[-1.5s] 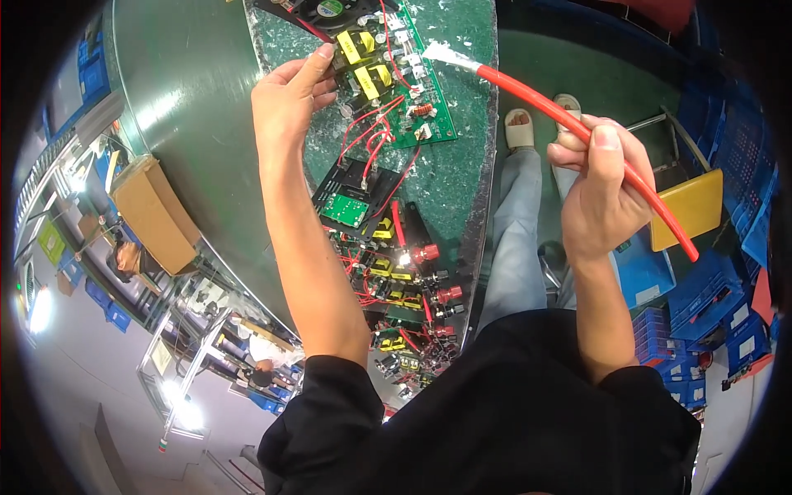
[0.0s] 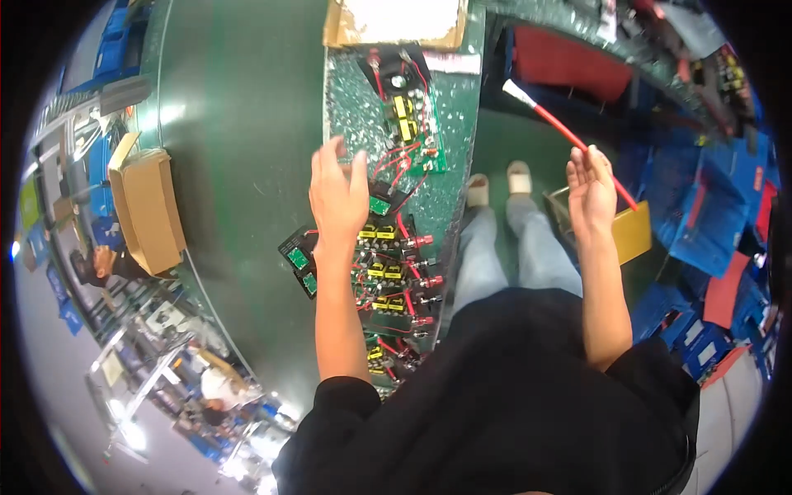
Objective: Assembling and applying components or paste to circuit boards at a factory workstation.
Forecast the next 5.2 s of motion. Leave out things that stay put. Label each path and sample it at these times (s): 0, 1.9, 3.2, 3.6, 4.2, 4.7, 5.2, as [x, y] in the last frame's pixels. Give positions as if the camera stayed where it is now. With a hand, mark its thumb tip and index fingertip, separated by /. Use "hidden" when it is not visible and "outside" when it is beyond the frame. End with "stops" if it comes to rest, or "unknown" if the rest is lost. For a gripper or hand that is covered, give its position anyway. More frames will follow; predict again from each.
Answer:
red-handled paste brush: [572, 139] outside stops
green circuit board with black end panels: [408, 124] [323, 101] [588, 307] [578, 244] [579, 382] hidden hidden
left hand: [362, 153]/[340, 137] [569, 332]/[574, 331] [627, 265]/[626, 257] [617, 253]/[618, 246] [632, 252]/[633, 251] [383, 349]/[373, 314] [332, 319]/[324, 255]
right hand: [599, 149]/[594, 150] outside [574, 287]/[570, 287] [565, 220]/[560, 216] [501, 380]/[503, 373] [395, 378]/[361, 345] [351, 308]/[311, 276]

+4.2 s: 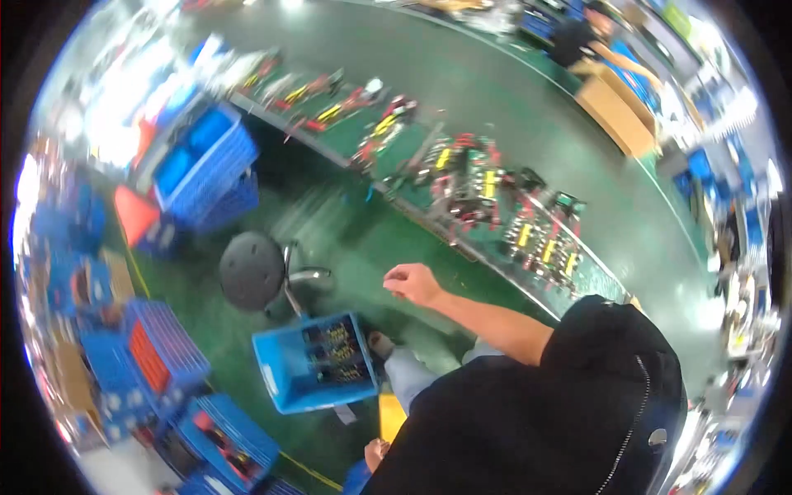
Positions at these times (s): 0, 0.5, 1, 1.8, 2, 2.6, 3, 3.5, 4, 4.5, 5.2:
green circuit board with black end panels: [485, 184] [485, 184] [485, 184] [485, 184] [485, 184] [485, 184] [490, 176] [581, 167] [605, 302] [599, 307] [590, 306]
left hand: [380, 428]/[376, 429] [549, 224]/[558, 233] [617, 246]/[625, 263] [523, 245]/[510, 252] [508, 247]/[498, 258] [461, 225]/[462, 233] [393, 265]/[396, 268] [504, 153]/[518, 176] [610, 251]/[608, 256] [578, 306]/[605, 298] [577, 309]/[597, 302]
right hand: [390, 279]/[391, 283] [573, 241]/[576, 226] [609, 255]/[622, 247] [588, 343]/[586, 343] [571, 311]/[567, 310] [509, 230]/[498, 235] [493, 196]/[490, 209] [620, 199]/[609, 209] [614, 341]/[605, 344] [600, 330]/[617, 337] [579, 317]/[601, 309]

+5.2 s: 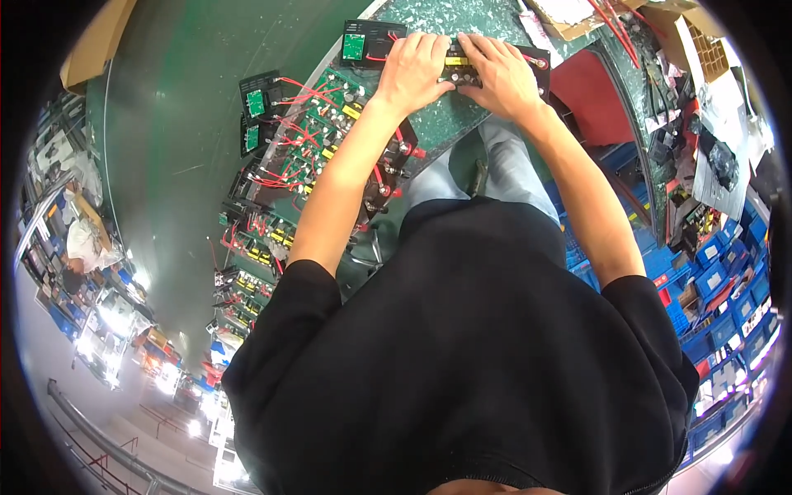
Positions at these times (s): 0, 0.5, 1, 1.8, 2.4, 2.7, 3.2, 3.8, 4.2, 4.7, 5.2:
green circuit board with black end panels: [453, 67] [453, 66] [453, 67] [465, 63] [468, 60] [463, 65] [463, 65] [463, 65] [463, 65] [453, 65] [463, 76]
left hand: [452, 83]/[449, 39] [454, 85]/[448, 37] [455, 82]/[448, 40] [476, 86]/[450, 49] [472, 85]/[461, 54] [491, 118]/[482, 112] [507, 95]/[504, 87] [511, 77]/[510, 66] [511, 69]/[509, 57] [521, 65]/[516, 52] [531, 56]/[518, 46]
right hand: [468, 83]/[466, 33] [478, 85]/[464, 34] [488, 84]/[464, 34] [535, 96]/[535, 89] [523, 141]/[515, 138] [506, 104]/[495, 103] [514, 108]/[515, 104] [516, 89]/[513, 94] [525, 94]/[521, 94] [527, 92]/[527, 91] [532, 84]/[530, 82]

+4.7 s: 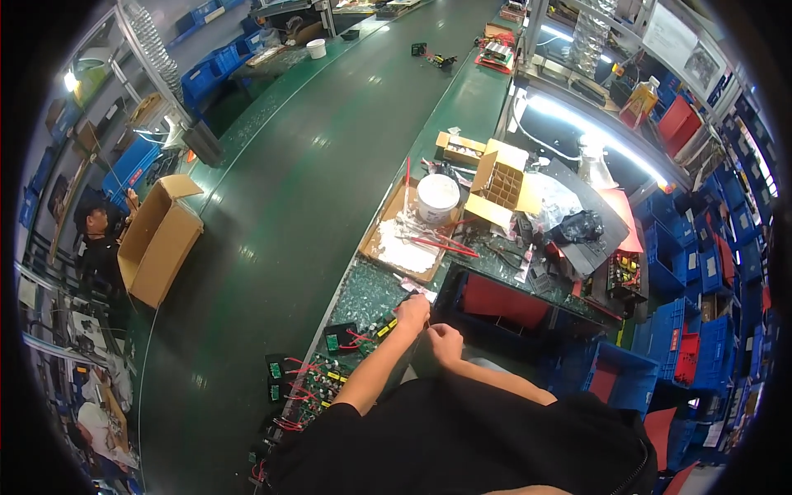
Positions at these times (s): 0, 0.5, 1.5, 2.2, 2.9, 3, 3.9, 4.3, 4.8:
left hand: [428, 312]/[422, 305] [424, 303]/[415, 302] [426, 304]/[417, 312] [405, 319]/[392, 314] [392, 357]/[395, 354] [391, 353]/[394, 350] [408, 345]/[404, 340] [405, 354]/[401, 353] [410, 347]/[409, 349]
right hand: [434, 326]/[436, 326] [434, 320]/[435, 319] [424, 294]/[424, 291] [404, 307]/[402, 302] [396, 281]/[402, 268] [395, 276]/[398, 266] [423, 324]/[415, 317] [425, 306]/[422, 301] [425, 304]/[422, 300]

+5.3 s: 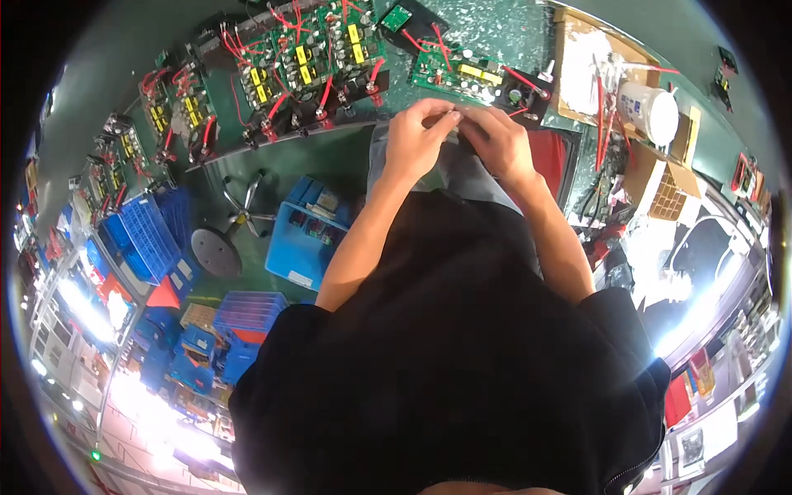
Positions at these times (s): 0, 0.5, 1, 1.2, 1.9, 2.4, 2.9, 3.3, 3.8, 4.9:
white glue tube with red print: [546, 75] [546, 75] [546, 75] [546, 75] [546, 75] [546, 75] [546, 75] [546, 75] [546, 75] [545, 92]
left hand: [460, 110]/[456, 107] [458, 114]/[459, 103] [455, 111]/[456, 102] [452, 103]/[447, 91] [434, 97]/[418, 83] [431, 94]/[420, 83] [434, 96]/[423, 85] [434, 92]/[423, 84] [438, 104]/[424, 88] [506, 125]/[503, 106]
right hand: [467, 124]/[466, 108] [470, 117]/[470, 109] [467, 109]/[468, 108] [466, 93]/[469, 88] [461, 81]/[466, 81] [461, 80]/[467, 77] [466, 79]/[471, 78] [462, 78]/[465, 73] [584, 121]/[582, 124] [536, 107]/[540, 110]

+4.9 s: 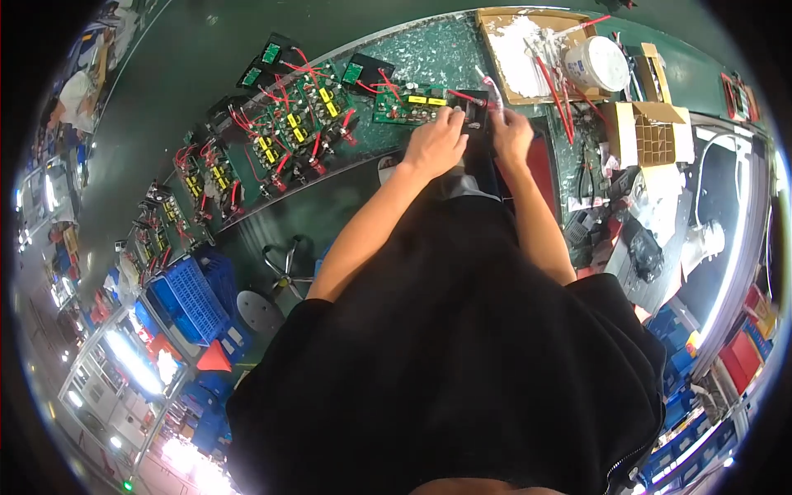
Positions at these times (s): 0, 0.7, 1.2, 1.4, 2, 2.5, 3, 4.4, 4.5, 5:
white glue tube with red print: [494, 95] [424, 159] [470, 89] [454, 70] [420, 102] [413, 101] [411, 104] [534, 115] [551, 154] [485, 96]
left hand: [467, 136]/[459, 120] [423, 165]/[427, 153] [439, 141]/[435, 123] [440, 137]/[440, 120] [441, 156]/[440, 138] [440, 157]/[439, 139] [441, 157]/[439, 138] [431, 160]/[434, 135] [429, 159]/[431, 137] [425, 155]/[427, 133]
right hand: [496, 113]/[504, 116] [432, 176]/[441, 157] [490, 91]/[489, 88] [476, 75]/[473, 74] [434, 105]/[435, 99] [427, 106]/[433, 101] [426, 107]/[431, 100] [549, 116]/[546, 113] [557, 147]/[556, 144] [507, 111]/[494, 118]

